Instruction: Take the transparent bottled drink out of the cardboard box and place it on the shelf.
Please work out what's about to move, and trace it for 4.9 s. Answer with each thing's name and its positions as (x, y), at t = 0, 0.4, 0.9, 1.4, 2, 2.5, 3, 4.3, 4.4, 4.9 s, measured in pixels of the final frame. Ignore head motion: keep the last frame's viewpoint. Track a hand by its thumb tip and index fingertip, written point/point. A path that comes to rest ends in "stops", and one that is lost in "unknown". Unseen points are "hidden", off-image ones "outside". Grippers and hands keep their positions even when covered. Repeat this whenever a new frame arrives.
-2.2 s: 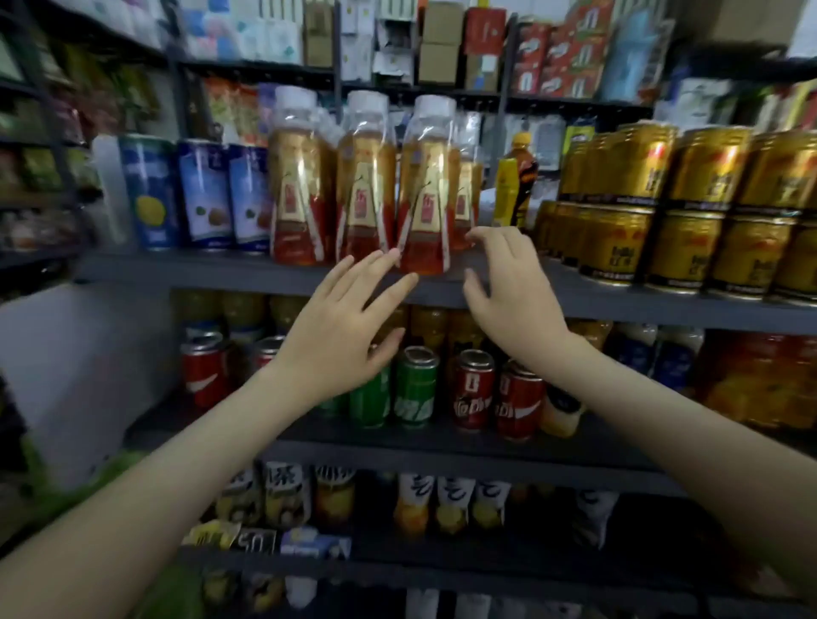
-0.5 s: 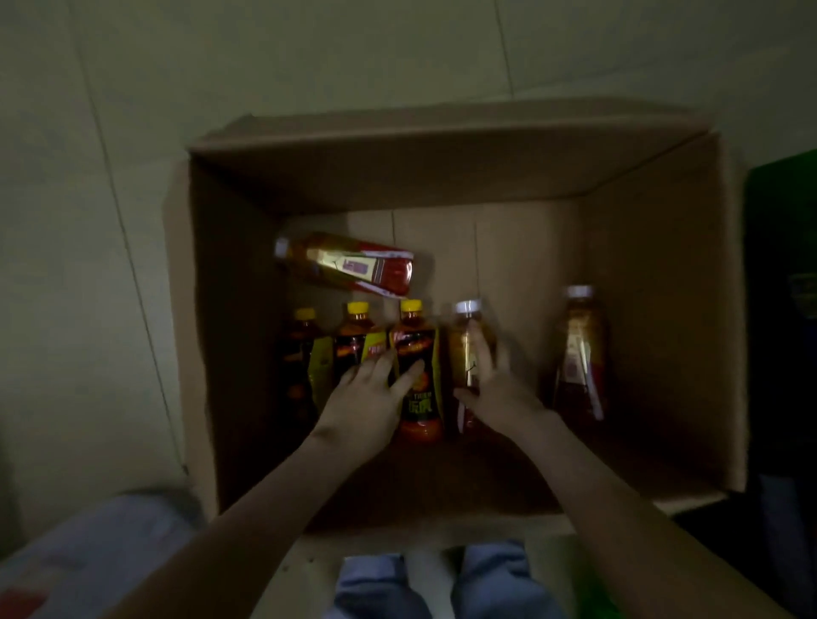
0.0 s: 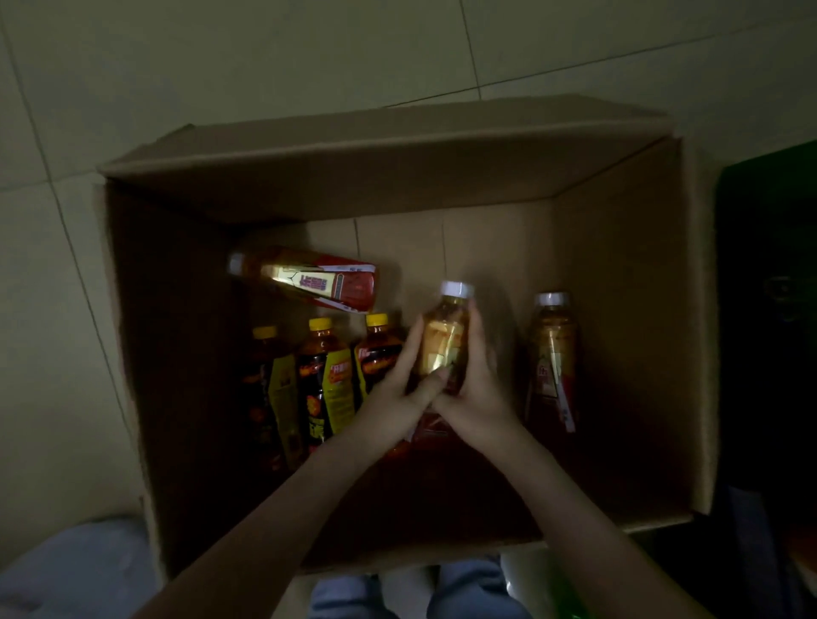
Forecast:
transparent amber drink bottle with white cap: (443, 357) (417, 358) (406, 387) hidden hidden hidden hidden hidden hidden hidden
transparent amber drink bottle with white cap: (554, 364) (554, 353) (485, 374) hidden hidden hidden hidden hidden hidden hidden
left hand: (450, 364)/(424, 309) (437, 345)/(391, 299) (426, 378)/(379, 314) unknown
right hand: (422, 378)/(471, 296) (507, 370)/(578, 324) (459, 381)/(509, 330) unknown

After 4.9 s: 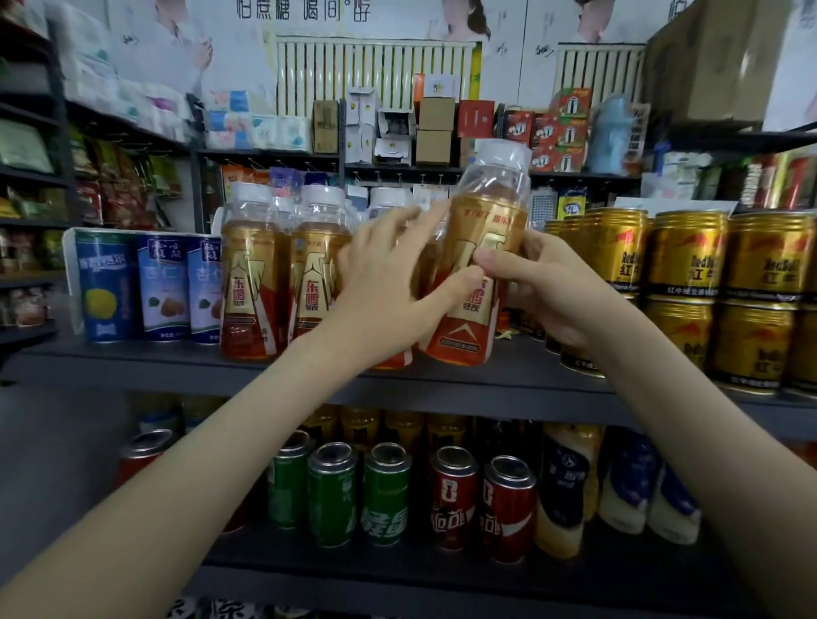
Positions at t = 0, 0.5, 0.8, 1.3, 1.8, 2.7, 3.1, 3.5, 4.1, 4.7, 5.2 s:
transparent amber drink bottle with white cap: (476, 255) (452, 284) (451, 282) (446, 282) hidden hidden hidden hidden hidden hidden (449, 280)
transparent amber drink bottle with white cap: outside outside outside outside outside outside outside outside outside outside (348, 584)
left hand: (477, 266)/(444, 186) (402, 334)/(411, 273) (401, 333)/(409, 273) (386, 354)/(390, 300) outside unknown
right hand: (474, 260)/(465, 242) (440, 283)/(443, 260) (440, 280)/(444, 263) (433, 315)/(469, 244) outside outside outside outside outside outside (325, 617)/(345, 528)

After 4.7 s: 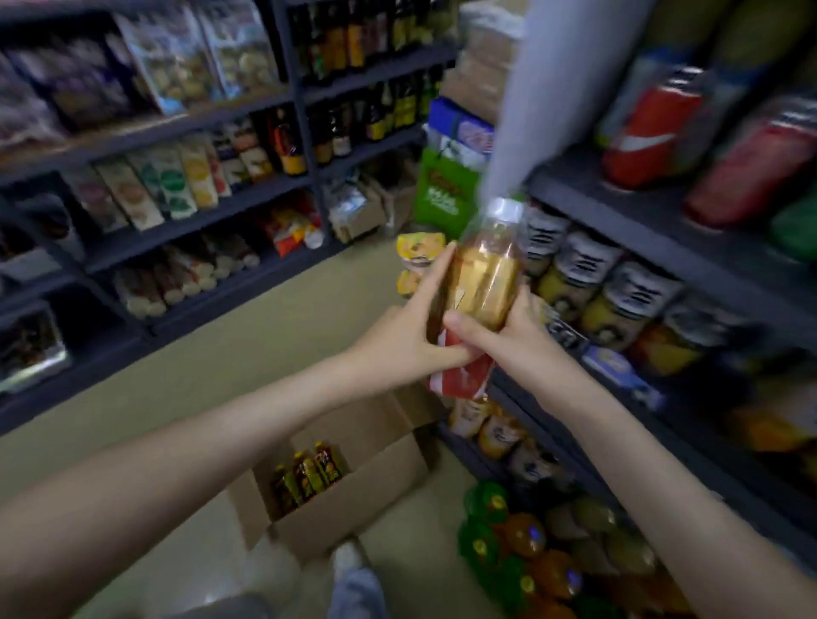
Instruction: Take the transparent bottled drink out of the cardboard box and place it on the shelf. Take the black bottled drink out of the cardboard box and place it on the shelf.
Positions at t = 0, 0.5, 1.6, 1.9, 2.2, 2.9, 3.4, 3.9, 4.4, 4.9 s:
right hand: (433, 309)/(478, 267) outside unknown

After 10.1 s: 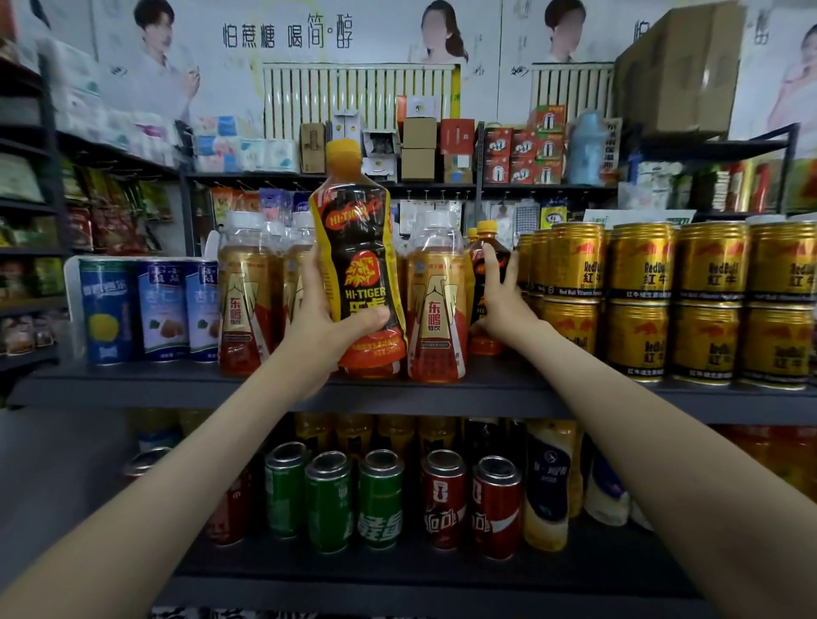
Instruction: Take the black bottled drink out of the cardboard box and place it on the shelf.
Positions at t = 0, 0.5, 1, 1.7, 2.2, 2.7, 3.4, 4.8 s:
black Hi-Tiger bottle with yellow cap: (486, 290) (476, 237) stops
black Hi-Tiger bottle with yellow cap: (357, 259) (393, 273) (520, 276) (489, 295) (491, 293) (489, 235) stops
left hand: (390, 314)/(341, 242) (426, 332)/(371, 252) (526, 321)/(492, 239) (463, 363)/(462, 280) (459, 363)/(461, 280) (448, 364)/(436, 292) outside unknown
right hand: (476, 329)/(487, 243) (496, 270)/(500, 227) (492, 296)/(547, 217) (469, 310)/(505, 243) (477, 325)/(492, 240) (483, 332)/(496, 247) outside unknown

